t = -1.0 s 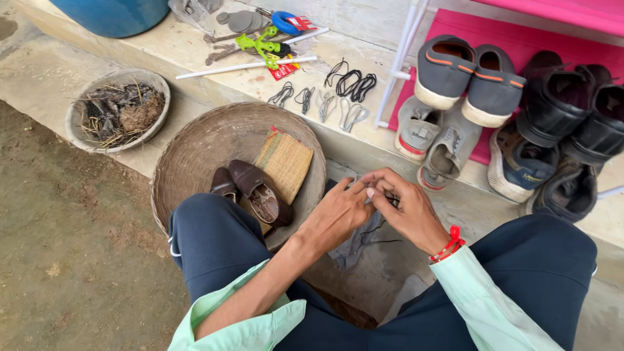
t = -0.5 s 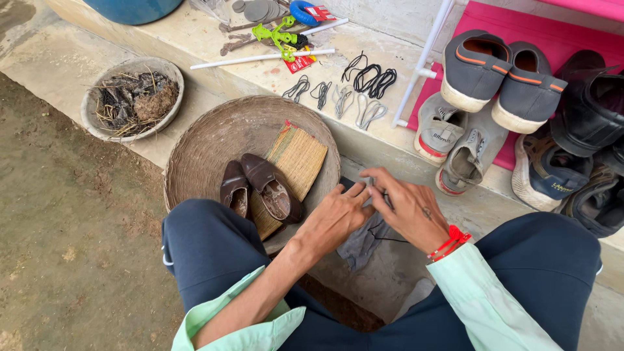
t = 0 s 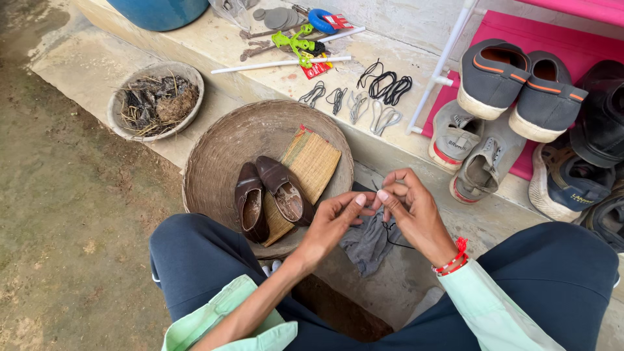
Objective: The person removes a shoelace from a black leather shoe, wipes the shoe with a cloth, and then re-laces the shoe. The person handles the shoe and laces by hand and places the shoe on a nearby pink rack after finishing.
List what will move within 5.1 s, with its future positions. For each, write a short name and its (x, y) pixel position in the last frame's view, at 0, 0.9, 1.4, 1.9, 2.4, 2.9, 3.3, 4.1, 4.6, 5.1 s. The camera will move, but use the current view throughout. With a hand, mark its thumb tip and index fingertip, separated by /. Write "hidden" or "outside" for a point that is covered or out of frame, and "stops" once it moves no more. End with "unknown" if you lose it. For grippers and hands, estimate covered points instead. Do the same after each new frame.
thin black shoelace: (385, 216) (372, 198) (388, 197) (391, 196) (385, 200) (380, 206) (379, 207) (376, 201) (377, 207) (378, 190)
left hand: (362, 199)/(377, 199) (351, 176)/(363, 176) (360, 176)/(370, 176) (355, 173)/(357, 169) (363, 194)/(368, 193) (378, 191)/(381, 186) (376, 199)/(374, 197) (362, 193)/(363, 197) (377, 200)/(373, 203) (349, 181)/(349, 186)
right hand: (380, 194)/(384, 184) (376, 202)/(376, 192) (400, 197)/(402, 197) (405, 200)/(409, 198) (399, 201)/(401, 199) (386, 211)/(388, 208) (382, 212)/(384, 209) (388, 206)/(391, 201) (381, 212)/(382, 205) (407, 193)/(404, 189)

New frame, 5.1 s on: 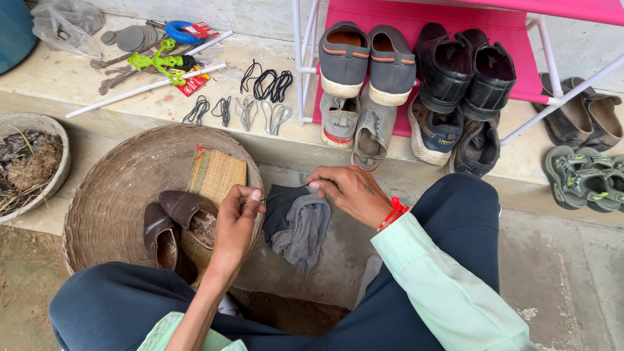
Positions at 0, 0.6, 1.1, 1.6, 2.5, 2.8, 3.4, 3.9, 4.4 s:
thin black shoelace: (287, 192) (289, 177) (308, 187) (298, 198) (289, 214) (290, 217) (290, 218) (289, 220) (290, 228)
left hand: (258, 192)/(261, 197) (244, 185)/(248, 190) (251, 185)/(258, 184) (268, 191)/(272, 179) (292, 200)/(296, 193) (294, 202)/(296, 193) (293, 204)/(286, 192) (294, 203)/(292, 188) (294, 201)/(299, 205)
right hand: (311, 187)/(309, 183) (337, 159)/(328, 160) (339, 158)/(336, 155) (310, 192)/(305, 184) (299, 200)/(297, 177) (300, 197)/(296, 173) (300, 202)/(292, 173) (301, 199)/(294, 175) (300, 200)/(292, 178)

